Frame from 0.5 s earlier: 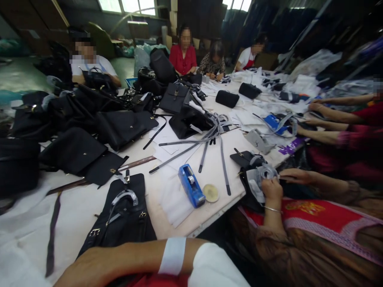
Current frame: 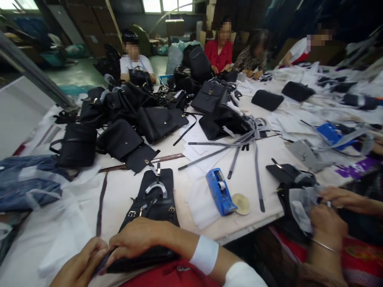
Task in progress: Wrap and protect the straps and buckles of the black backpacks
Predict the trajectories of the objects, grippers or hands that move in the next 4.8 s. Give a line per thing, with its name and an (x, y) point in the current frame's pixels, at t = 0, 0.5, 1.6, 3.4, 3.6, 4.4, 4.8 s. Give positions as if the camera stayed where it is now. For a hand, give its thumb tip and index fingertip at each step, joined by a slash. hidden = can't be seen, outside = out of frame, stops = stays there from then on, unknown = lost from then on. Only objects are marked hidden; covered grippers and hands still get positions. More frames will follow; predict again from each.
strap in clear plastic sleeve: (103, 261) (103, 247) hidden hidden (111, 214) (113, 220) (131, 208)
right hand: (109, 262)/(117, 251) (116, 239)/(119, 231) unknown

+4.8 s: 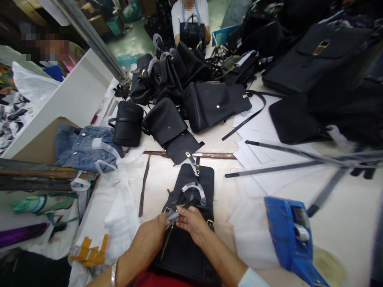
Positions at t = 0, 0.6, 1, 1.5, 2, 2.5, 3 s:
strap in clear plastic sleeve: (170, 218) (159, 233) (158, 231) (158, 227) (161, 222) (166, 216) (168, 214)
left hand: (165, 223)/(169, 221) (174, 214)/(177, 223) (177, 209)/(175, 217) (179, 204)/(177, 215) (180, 200)/(179, 211) (185, 196)/(184, 206) (187, 193)/(186, 204)
right hand: (178, 206)/(179, 209) (186, 195)/(184, 201) (185, 194)/(184, 200) (185, 199)/(184, 209) (182, 193)/(184, 196) (196, 189)/(194, 187) (197, 197)/(192, 192)

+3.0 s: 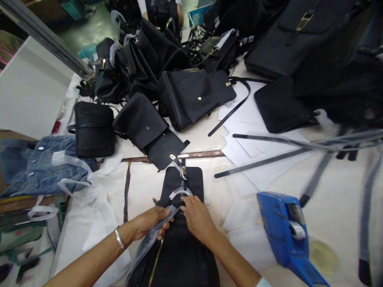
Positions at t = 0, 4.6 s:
left hand: (172, 207)/(172, 219) outside
right hand: (184, 209)/(179, 203) (178, 195)/(177, 198)

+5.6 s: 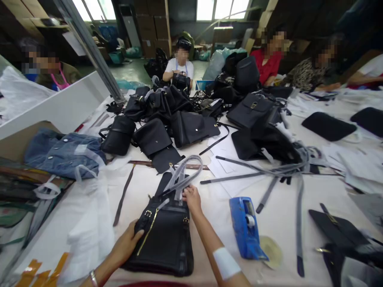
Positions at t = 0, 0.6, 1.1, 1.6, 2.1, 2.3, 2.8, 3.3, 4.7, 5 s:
black backpack with gold zipper: (166, 231) (168, 234) (169, 241) (165, 240) (159, 243) (158, 239) (157, 238) (158, 240) (162, 240) (164, 239)
small white foam sheet: (220, 226) (220, 226) (219, 236) (216, 229) (145, 234) (142, 228) (133, 234) (135, 230) (139, 227) (141, 227)
left hand: (142, 229)/(141, 220) (146, 234)/(144, 230) (151, 236)/(149, 224) (142, 224)/(148, 225) (138, 226)/(146, 220) (135, 224)/(140, 217) (134, 220)/(138, 214) (132, 218)/(140, 209) (138, 217)/(146, 209) (141, 218)/(149, 213)
right hand: (185, 189)/(186, 187) (211, 238)/(204, 234) (227, 240)/(233, 225) (229, 224)/(228, 221) (151, 215)/(150, 218) (142, 213)/(141, 216) (138, 218)/(138, 209) (137, 216)/(139, 207) (143, 215)/(148, 204) (145, 215)/(149, 207)

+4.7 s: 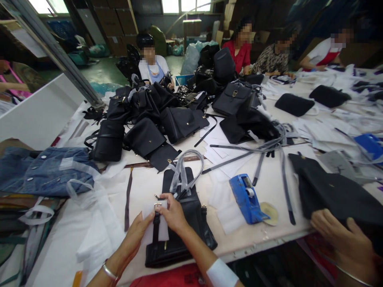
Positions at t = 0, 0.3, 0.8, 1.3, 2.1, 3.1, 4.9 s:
black backpack with gold zipper: (181, 226) (182, 226) (182, 226) (178, 224) (177, 223) (179, 222) (186, 216)
small white foam sheet: (157, 221) (158, 220) (162, 221) (157, 218) (162, 211) (167, 207) (166, 219)
left hand: (156, 210)/(159, 203) (158, 211)/(163, 206) (159, 211)/(163, 206) (161, 209)/(164, 208) (164, 210)/(166, 210) unknown
right hand: (158, 209)/(160, 199) (159, 209)/(161, 202) (163, 205)/(164, 201) (160, 208)/(159, 209) (166, 203)/(167, 207) (171, 199)/(170, 207) (272, 222)/(272, 227)

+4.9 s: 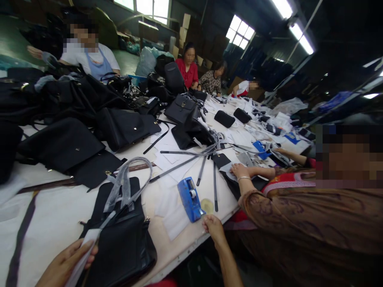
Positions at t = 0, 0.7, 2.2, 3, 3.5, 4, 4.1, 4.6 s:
black backpack with gold zipper: (117, 239) (99, 258) (91, 265) hidden hidden hidden (113, 251) (100, 261)
small white foam sheet: (84, 255) (70, 258) (64, 266) hidden hidden hidden (75, 265) (62, 270)
left hand: (94, 239)/(96, 245) (86, 238)/(91, 242) (53, 261)/(74, 261) unknown
right hand: (204, 215)/(204, 220) (91, 232)/(86, 237) (78, 251)/(81, 245) (115, 262)/(117, 236) (200, 207)/(201, 214) (204, 215)/(204, 221) (204, 216)/(204, 221) (204, 219)/(204, 221)

